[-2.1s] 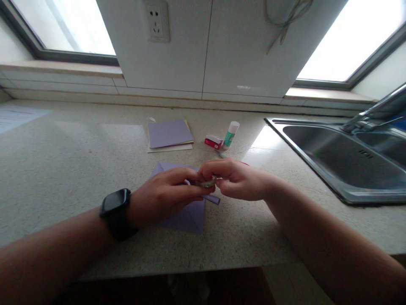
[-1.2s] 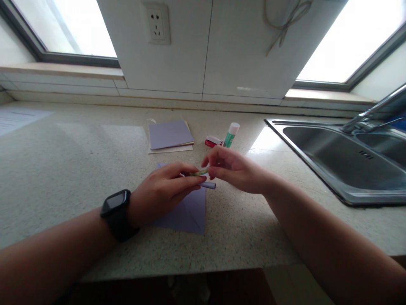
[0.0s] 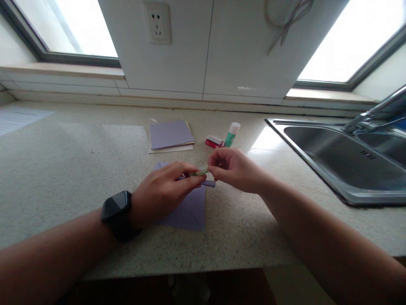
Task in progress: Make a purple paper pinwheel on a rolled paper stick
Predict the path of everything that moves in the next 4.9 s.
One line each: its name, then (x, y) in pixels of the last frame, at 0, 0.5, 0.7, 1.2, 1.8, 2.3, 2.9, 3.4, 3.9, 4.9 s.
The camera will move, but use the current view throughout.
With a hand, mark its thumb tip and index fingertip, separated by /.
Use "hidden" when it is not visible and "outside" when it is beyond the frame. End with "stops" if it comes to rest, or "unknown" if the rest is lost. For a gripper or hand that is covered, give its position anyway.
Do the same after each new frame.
rolled purple paper stick: (204, 183) (201, 176) (196, 168) (196, 162) (191, 155) (195, 157) (182, 149) (177, 148) (193, 168) (193, 169)
small roll of clear tape: (200, 171) (201, 166) (198, 159) (204, 159) (210, 157) (206, 161) (206, 160) (206, 173) stops
left hand: (195, 186)/(205, 177) (195, 180)/(207, 172) (193, 175)/(204, 167) (196, 169)/(203, 162) (195, 160)/(199, 156) (196, 162)/(202, 158) (187, 150)/(188, 150) (186, 146)/(185, 147) (199, 173)/(198, 186) (196, 183)/(191, 170)
right hand: (207, 170)/(212, 171) (214, 165)/(215, 167) (220, 155)/(215, 154) (209, 159)/(206, 162) (205, 164)/(214, 168) (204, 166)/(217, 177) (202, 164)/(207, 171) (201, 187)/(207, 175) (200, 182)/(197, 171) (200, 170)/(204, 171)

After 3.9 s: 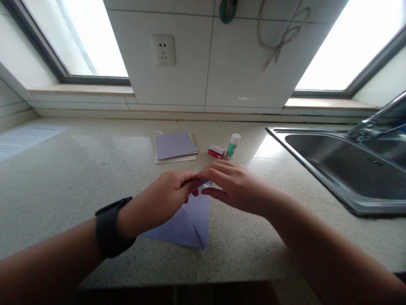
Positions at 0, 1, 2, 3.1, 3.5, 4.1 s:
rolled purple paper stick: (196, 179) (197, 179) (195, 176) (210, 177) (203, 170) (204, 174)
left hand: (202, 183)/(202, 196) (199, 193)/(195, 180) (196, 185)/(193, 191) (194, 173)/(196, 179) (201, 178)/(196, 183) (201, 184)/(194, 188)
right hand: (204, 192)/(200, 182) (203, 180)/(207, 181) (203, 175)/(201, 179) (206, 195)/(211, 193) (208, 173)/(209, 176) (211, 171)/(210, 174)

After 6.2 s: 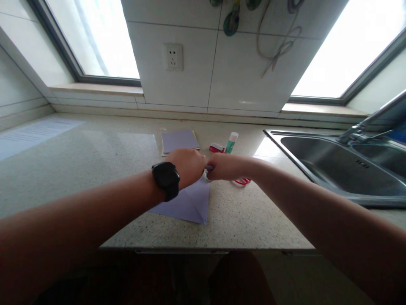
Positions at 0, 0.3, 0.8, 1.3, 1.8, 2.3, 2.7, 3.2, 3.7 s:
left hand: (199, 166)/(196, 172) (205, 175)/(195, 180) (204, 168)/(195, 176) (200, 170)/(192, 178) (204, 167)/(200, 174) (206, 173)/(197, 179) (205, 171)/(201, 179) (203, 171)/(199, 178) (209, 180)/(199, 183)
right hand: (210, 176)/(212, 179) (215, 155)/(213, 160) (213, 168)/(216, 171) (213, 176)/(217, 179) (210, 176)/(211, 178) (212, 163)/(210, 168) (212, 176)/(214, 179) (211, 177)/(213, 179) (213, 158)/(212, 165)

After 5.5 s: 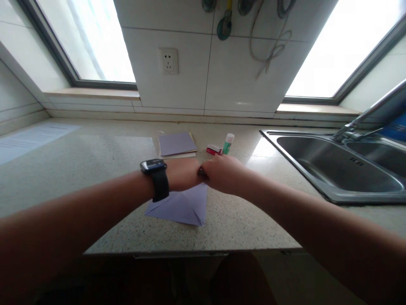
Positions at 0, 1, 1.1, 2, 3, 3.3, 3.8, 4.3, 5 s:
rolled purple paper stick: (202, 171) (199, 161) (197, 160) (189, 156) (189, 160) (191, 165) (192, 169) (198, 166) (198, 166)
small roll of clear tape: (206, 178) (206, 178) (206, 178) (206, 178) (205, 157) (205, 159) (209, 156) (216, 152) (212, 157)
left hand: (205, 177)/(195, 184) (197, 167)/(197, 173) (197, 167)/(200, 169) (195, 160)/(195, 167) (192, 163)/(193, 172) (193, 167)/(192, 178) (193, 166)/(198, 178) (197, 170)/(198, 176) (196, 170)/(195, 173)
right hand: (208, 173)/(209, 178) (200, 163)/(199, 159) (197, 162)/(194, 158) (202, 165)/(205, 168) (209, 162)/(207, 161) (209, 162)/(209, 163) (212, 160)/(212, 161) (219, 147)/(213, 154) (204, 163)/(206, 166)

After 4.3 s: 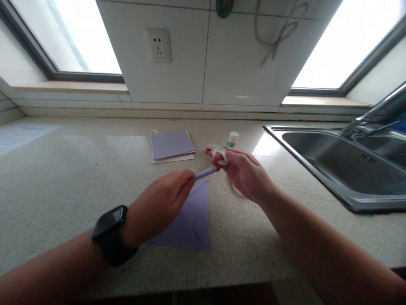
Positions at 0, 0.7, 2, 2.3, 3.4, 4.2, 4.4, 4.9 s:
rolled purple paper stick: (197, 175) (197, 176) (191, 172) (193, 172) (199, 218) (197, 210) stops
small roll of clear tape: (219, 158) (214, 164) (206, 169) (210, 166) (209, 198) (206, 197) stops
left hand: (196, 182)/(197, 188) (194, 181)/(194, 183) (193, 175)/(196, 181) (193, 174)/(197, 183) (196, 216)/(202, 226) (188, 218)/(201, 223) (189, 219)/(200, 220) (191, 213)/(197, 218)
right hand: (223, 152)/(216, 160) (205, 173)/(208, 176) (205, 170)/(212, 184) (210, 169)/(216, 178) (206, 213)/(204, 205) (208, 215)/(202, 204) (205, 217)/(202, 204) (205, 210)/(203, 200)

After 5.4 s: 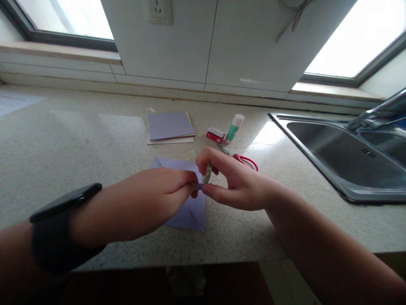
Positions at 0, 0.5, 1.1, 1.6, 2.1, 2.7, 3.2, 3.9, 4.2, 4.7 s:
rolled purple paper stick: (198, 186) (197, 188) (198, 157) (192, 152) (188, 156) (192, 153) (190, 153) (180, 157) (193, 151) (192, 151)
small roll of clear tape: (207, 174) (209, 173) (212, 157) (208, 158) (208, 158) (208, 157) (208, 160) (204, 161) (205, 162) (205, 165)
left hand: (191, 190)/(197, 196) (197, 186)/(196, 198) (202, 160)/(202, 173) (193, 158)/(198, 160) (194, 163)/(196, 159) (195, 159)/(199, 153) (194, 158)/(198, 153) (194, 157)/(201, 145) (199, 157)/(204, 150) (199, 156)/(197, 156)
right hand: (202, 190)/(203, 179) (211, 180)/(201, 177) (208, 170)/(201, 154) (204, 166)/(202, 162) (206, 164)/(199, 162) (207, 164)/(191, 146) (209, 169)/(194, 140) (208, 177)/(197, 133) (211, 181)/(197, 131) (214, 179)/(199, 136)

